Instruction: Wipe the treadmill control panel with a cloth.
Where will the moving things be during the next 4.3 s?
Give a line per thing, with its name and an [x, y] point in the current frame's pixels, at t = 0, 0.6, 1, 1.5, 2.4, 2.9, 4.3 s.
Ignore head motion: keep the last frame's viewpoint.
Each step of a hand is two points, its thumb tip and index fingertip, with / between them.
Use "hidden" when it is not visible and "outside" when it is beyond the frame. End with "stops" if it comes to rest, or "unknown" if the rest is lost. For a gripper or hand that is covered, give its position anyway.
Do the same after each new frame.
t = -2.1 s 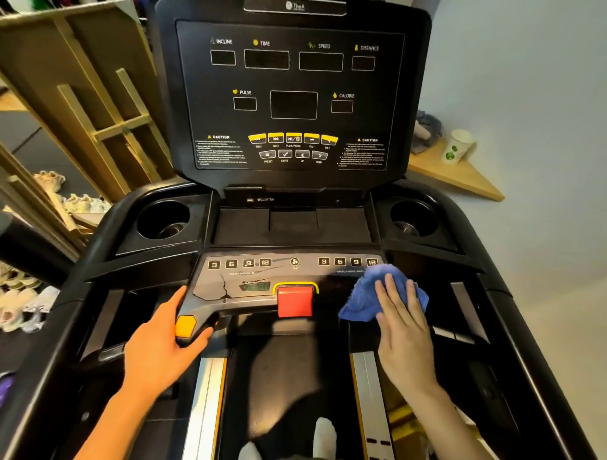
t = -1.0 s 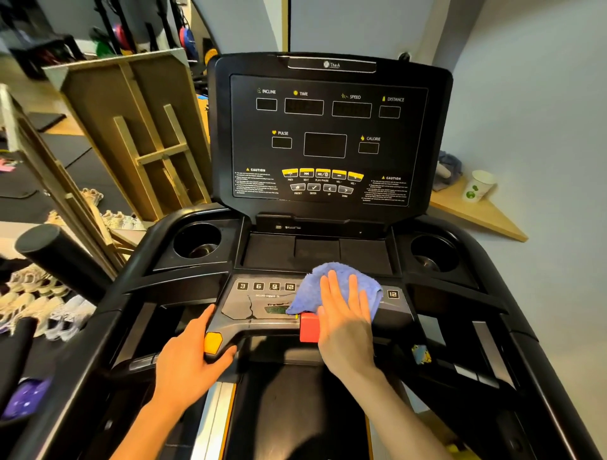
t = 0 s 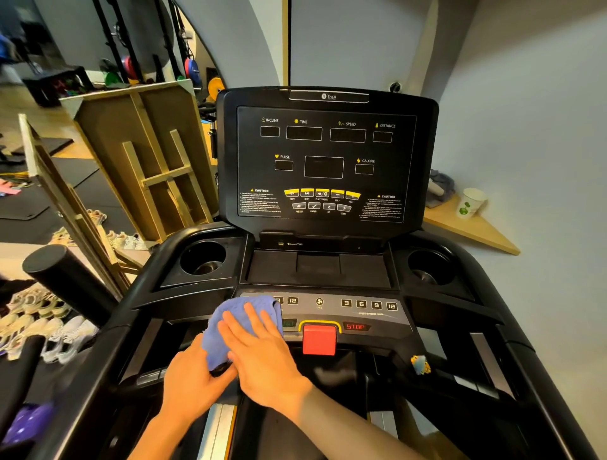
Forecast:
blue cloth: [242, 327] [244, 339] [288, 336] [356, 335] [389, 304] [328, 297] [250, 333]
left hand: [239, 359]/[226, 358] [232, 359]/[226, 347] [241, 364]/[220, 319] [239, 366]/[220, 318] [239, 368]/[219, 322] [241, 366]/[220, 320] [239, 362]/[220, 340]
right hand: [235, 356]/[226, 318] [260, 365]/[234, 334] [307, 346]/[282, 324] [372, 353]/[348, 328] [382, 328]/[382, 286] [318, 311]/[321, 276] [261, 356]/[238, 328]

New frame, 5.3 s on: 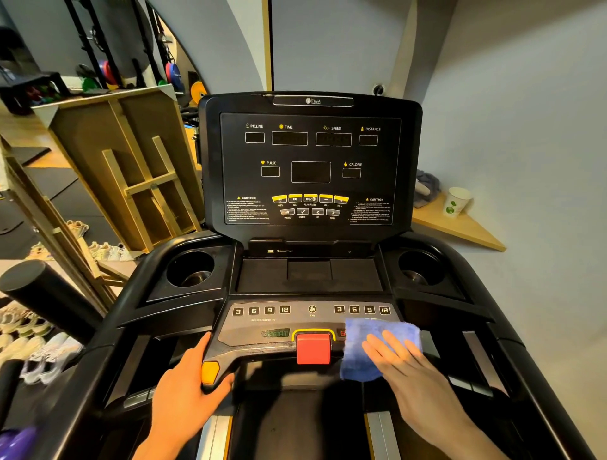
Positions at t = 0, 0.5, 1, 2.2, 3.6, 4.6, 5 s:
blue cloth: [379, 347] [409, 368] [379, 329] [239, 331] [357, 348] [387, 316] [326, 303]
left hand: [233, 382]/[211, 333] [233, 382]/[211, 332] [234, 381]/[211, 335] [229, 380]/[215, 377] [233, 382]/[209, 334] stops
right hand: [403, 379]/[372, 345] [424, 409]/[410, 374] [384, 341]/[393, 324] [223, 365]/[217, 330] [369, 368]/[348, 348] [382, 318]/[378, 319] [316, 316]/[313, 307]

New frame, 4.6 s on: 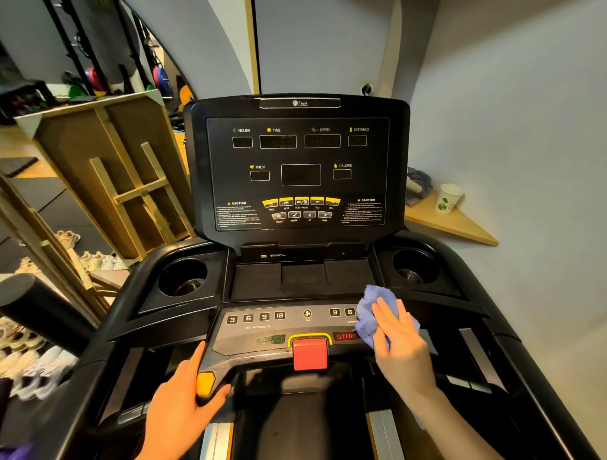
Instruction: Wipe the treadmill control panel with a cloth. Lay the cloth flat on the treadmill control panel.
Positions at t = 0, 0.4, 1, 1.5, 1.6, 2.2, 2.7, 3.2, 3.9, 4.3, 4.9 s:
blue cloth: [383, 318] [321, 307] [242, 320] [251, 334] [262, 336] [301, 335] [305, 337] [306, 337] [309, 285] [307, 278] [306, 283]
left hand: [231, 392]/[203, 341] [230, 389]/[203, 340] [228, 390]/[212, 360] [229, 389]/[204, 344] [229, 389]/[203, 343] [238, 342]/[230, 311] [281, 307]/[274, 302] [279, 309]/[274, 309] [282, 258]/[278, 257] [282, 255]/[277, 254] [284, 262]/[271, 264]
right hand: [378, 320]/[374, 321] [311, 321]/[308, 311] [229, 340]/[224, 308] [248, 361]/[233, 333] [256, 368]/[242, 345] [309, 347]/[293, 328] [329, 303]/[327, 294] [334, 306]/[334, 305] [339, 257]/[337, 254] [332, 253]/[333, 250] [332, 261]/[335, 260]

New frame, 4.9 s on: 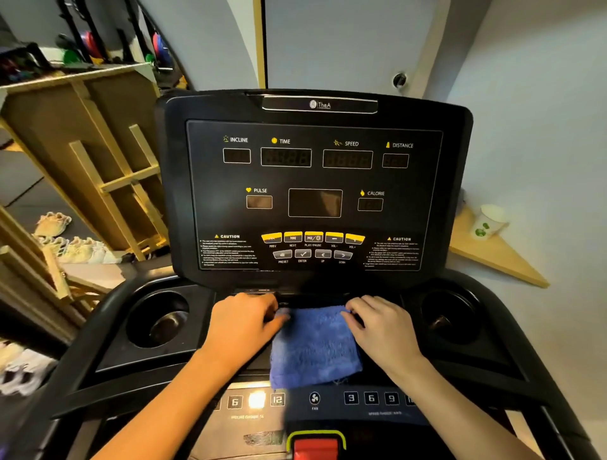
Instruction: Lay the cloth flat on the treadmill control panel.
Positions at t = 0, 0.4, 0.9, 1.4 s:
left hand: [286, 316]/[269, 317] [284, 313]/[277, 313] [290, 370]/[289, 367] [289, 364]/[287, 357]
right hand: [348, 313]/[352, 314] [348, 309]/[354, 313] [340, 368]/[342, 367] [334, 360]/[340, 357]

